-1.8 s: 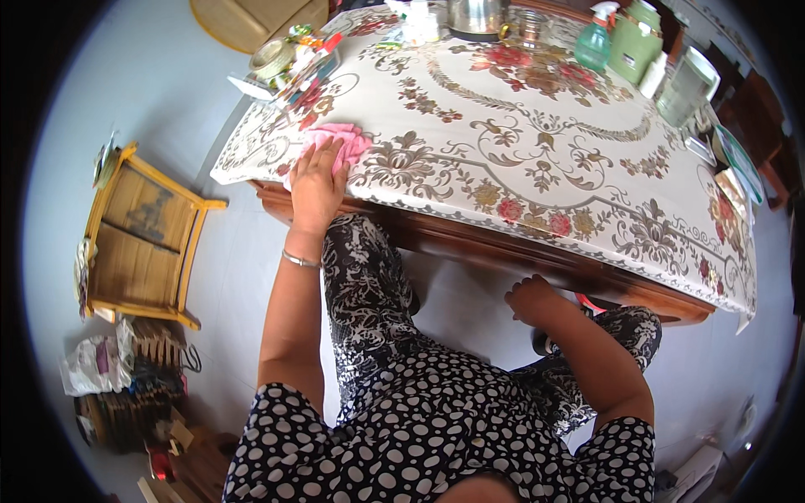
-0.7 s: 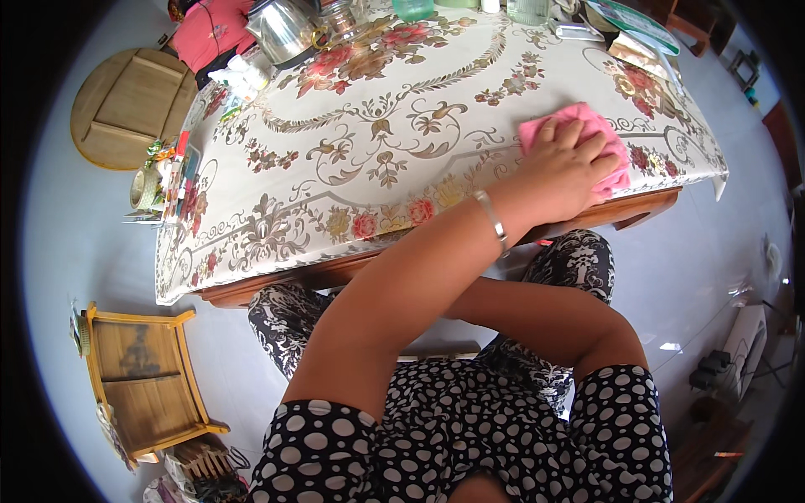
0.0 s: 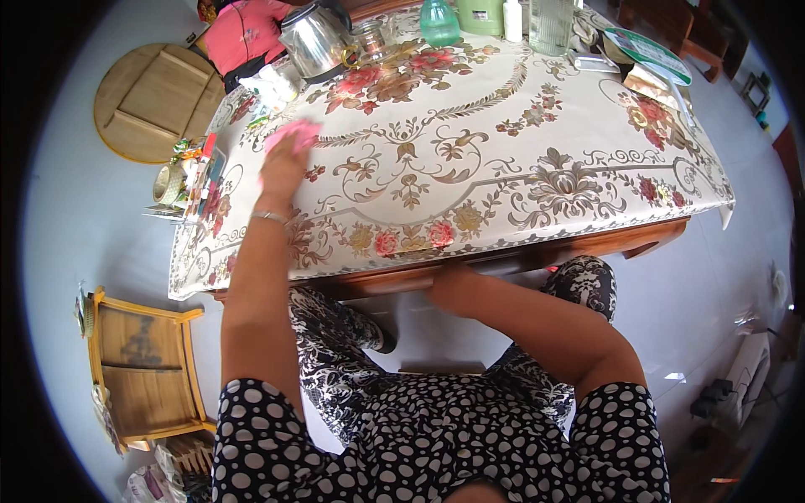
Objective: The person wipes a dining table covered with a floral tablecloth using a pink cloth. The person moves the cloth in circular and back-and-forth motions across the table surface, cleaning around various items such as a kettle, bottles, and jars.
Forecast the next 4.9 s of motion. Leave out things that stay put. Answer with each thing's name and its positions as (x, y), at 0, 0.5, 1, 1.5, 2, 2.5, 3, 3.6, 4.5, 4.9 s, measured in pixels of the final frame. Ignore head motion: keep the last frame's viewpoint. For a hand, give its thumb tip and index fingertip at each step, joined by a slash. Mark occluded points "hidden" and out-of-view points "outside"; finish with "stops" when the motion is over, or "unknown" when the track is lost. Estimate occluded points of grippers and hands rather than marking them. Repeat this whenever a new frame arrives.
pink cloth: (291, 141) (256, 169) (499, 95) (496, 75) (320, 106) (272, 155) (427, 117) (585, 142) (231, 208) (345, 177)
left hand: (306, 145)/(299, 130) (270, 165)/(266, 156) (522, 116)/(524, 91) (521, 90)/(517, 71) (340, 109)/(329, 98) (290, 158)/(276, 147) (443, 137)/(445, 107) (599, 173)/(610, 145) (244, 214)/(234, 204) (357, 196)/(352, 167)
right hand: (442, 298)/(441, 295) (461, 310)/(461, 309) (451, 315)/(452, 313) (444, 314)/(444, 313) (450, 301)/(448, 297) (460, 298)/(456, 294) (454, 316)/(453, 315) (425, 283)/(421, 277) (472, 299)/(459, 288) (465, 320)/(462, 316)

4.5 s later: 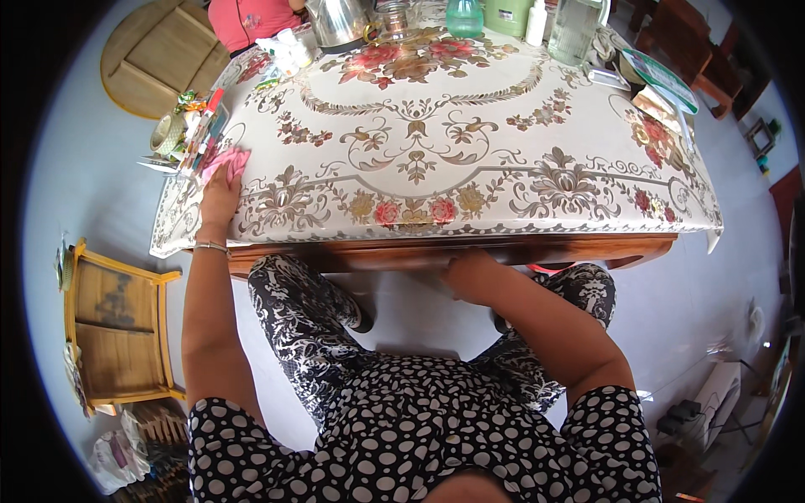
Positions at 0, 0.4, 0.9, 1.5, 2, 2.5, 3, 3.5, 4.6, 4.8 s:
pink cloth: (225, 166) (349, 145) (600, 178) (483, 201) (244, 202) (327, 172) (561, 166) (392, 109) (432, 97) (525, 103)
left hand: (237, 174)/(228, 163) (358, 166)/(358, 137) (609, 210)/(624, 186) (490, 238)/(511, 209) (252, 220)/(242, 195) (342, 196)/(342, 162) (569, 197)/(585, 176) (408, 128)/(413, 100) (449, 113)/(449, 88) (542, 124)/(548, 101)
right hand: (459, 284)/(446, 273) (448, 306)/(445, 302) (426, 283)/(416, 281) (453, 284)/(453, 281) (453, 296)/(454, 294) (448, 308)/(449, 308) (410, 275)/(397, 256) (449, 291)/(441, 278) (446, 303)/(443, 302) (443, 299)/(441, 298)

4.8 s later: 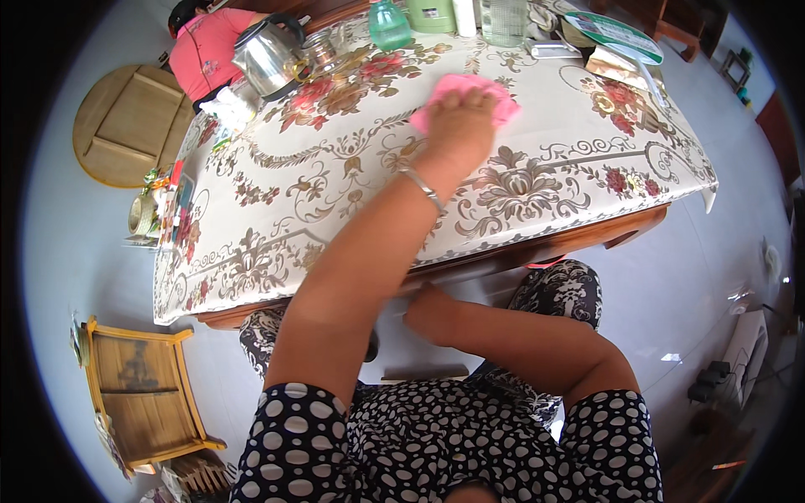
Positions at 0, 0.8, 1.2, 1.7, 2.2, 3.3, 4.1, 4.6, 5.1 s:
pink cloth: (467, 103) (397, 111) (231, 180) (217, 216) (402, 186) (285, 241) (253, 235) (452, 184) (439, 146)
left hand: (490, 122)/(492, 95) (414, 135)/(418, 103) (242, 183)/(233, 170) (233, 222)/(220, 209) (420, 217)/(424, 178) (302, 262)/(293, 232) (268, 248)/(256, 224) (475, 219)/(482, 180) (464, 176)/(466, 139)
right hand: (428, 323)/(427, 321) (420, 309)/(423, 309) (424, 307)/(417, 304) (431, 319)/(426, 316) (421, 324)/(412, 320) (420, 306)/(411, 297) (434, 321)/(436, 319) (417, 321)/(415, 320) (425, 300)/(422, 297)

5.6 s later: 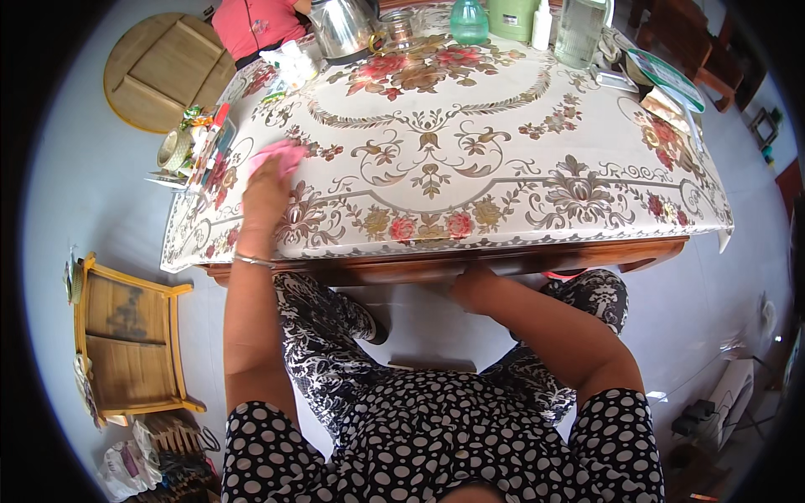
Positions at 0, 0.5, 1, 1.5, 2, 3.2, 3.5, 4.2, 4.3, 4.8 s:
pink cloth: (274, 162) (248, 186) (376, 159) (545, 182) (482, 185) (416, 180) (390, 163) (252, 176) (246, 176) (337, 97)
left hand: (287, 172)/(279, 154) (266, 195)/(254, 178) (393, 179)/(392, 147) (556, 218)/(570, 184) (494, 223)/(505, 185) (434, 326)/(441, 319) (429, 322)/(428, 320) (420, 280)/(440, 275) (418, 274)/(441, 264) (441, 298)/(450, 293)
right hand: (449, 284)/(429, 260) (461, 305)/(457, 302) (461, 307)/(458, 306) (455, 298)/(453, 296) (461, 299)/(460, 298) (443, 212)/(406, 188) (392, 188)/(368, 160) (239, 203)/(232, 184) (234, 204)/(226, 186) (318, 116)/(318, 97)

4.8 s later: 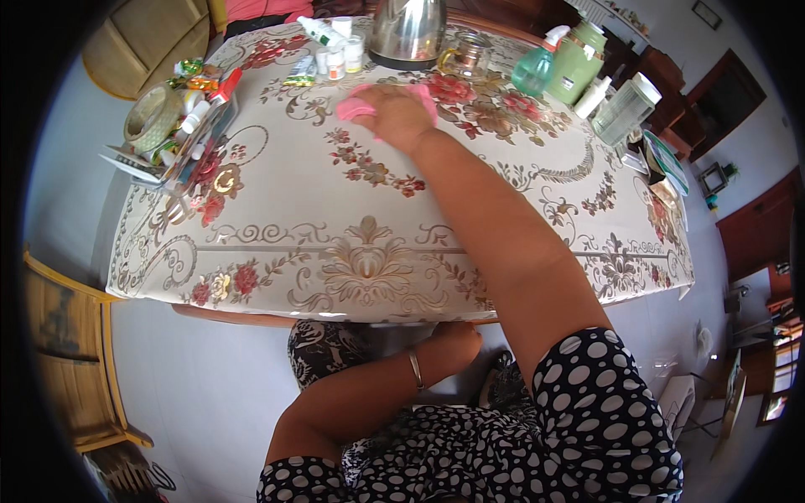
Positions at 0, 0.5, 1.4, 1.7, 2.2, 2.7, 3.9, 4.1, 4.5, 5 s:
pink cloth: (386, 104) (595, 161) (498, 187) (316, 216) (508, 230) (655, 249) (388, 266) (461, 280) (621, 271) (669, 270)
left hand: (473, 346)/(476, 340) (477, 343)/(474, 341) (465, 349)/(463, 342) (501, 329)/(508, 313) (468, 337)/(471, 323) (458, 341)/(459, 330) (453, 345)/(449, 339) (456, 346)/(452, 339) (450, 354)/(444, 347) (453, 359)/(449, 348)
right hand: (357, 121)/(359, 97) (579, 158)/(587, 143) (467, 203)/(475, 167) (288, 259)/(280, 218) (489, 260)/(487, 221) (645, 246)/(655, 234) (367, 306)/(348, 270) (442, 318)/(429, 281) (605, 288)/(620, 259) (661, 263)/(670, 257)

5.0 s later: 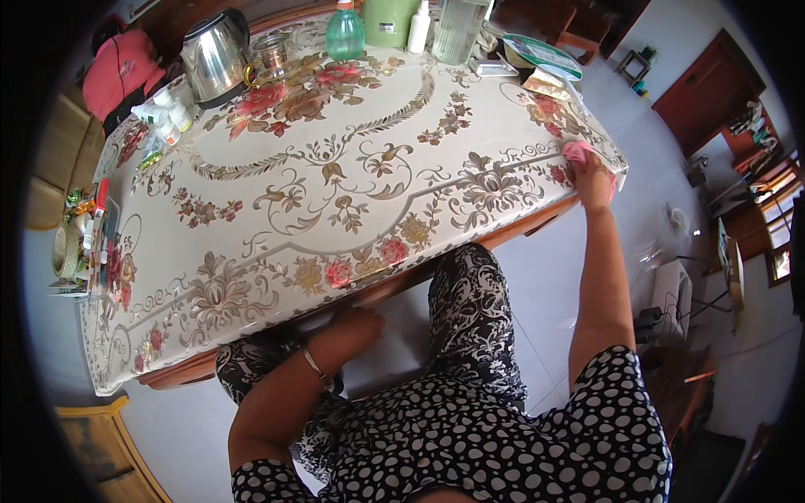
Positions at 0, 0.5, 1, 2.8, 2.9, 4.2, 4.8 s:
pink cloth: (586, 162) (372, 227) (466, 104) (345, 245) (343, 243) (467, 86) (402, 68)
left hand: (377, 340)/(369, 331) (375, 341)/(368, 332) (380, 340)/(372, 334) (375, 329)/(368, 326) (374, 327)/(368, 324) (384, 350)/(379, 348) (403, 342)/(402, 328)
right hand: (573, 159)/(582, 149) (365, 258)/(338, 226) (448, 113)/(449, 94) (347, 283)/(316, 250) (341, 287)/(309, 254) (446, 87)/(458, 75) (379, 73)/(390, 59)

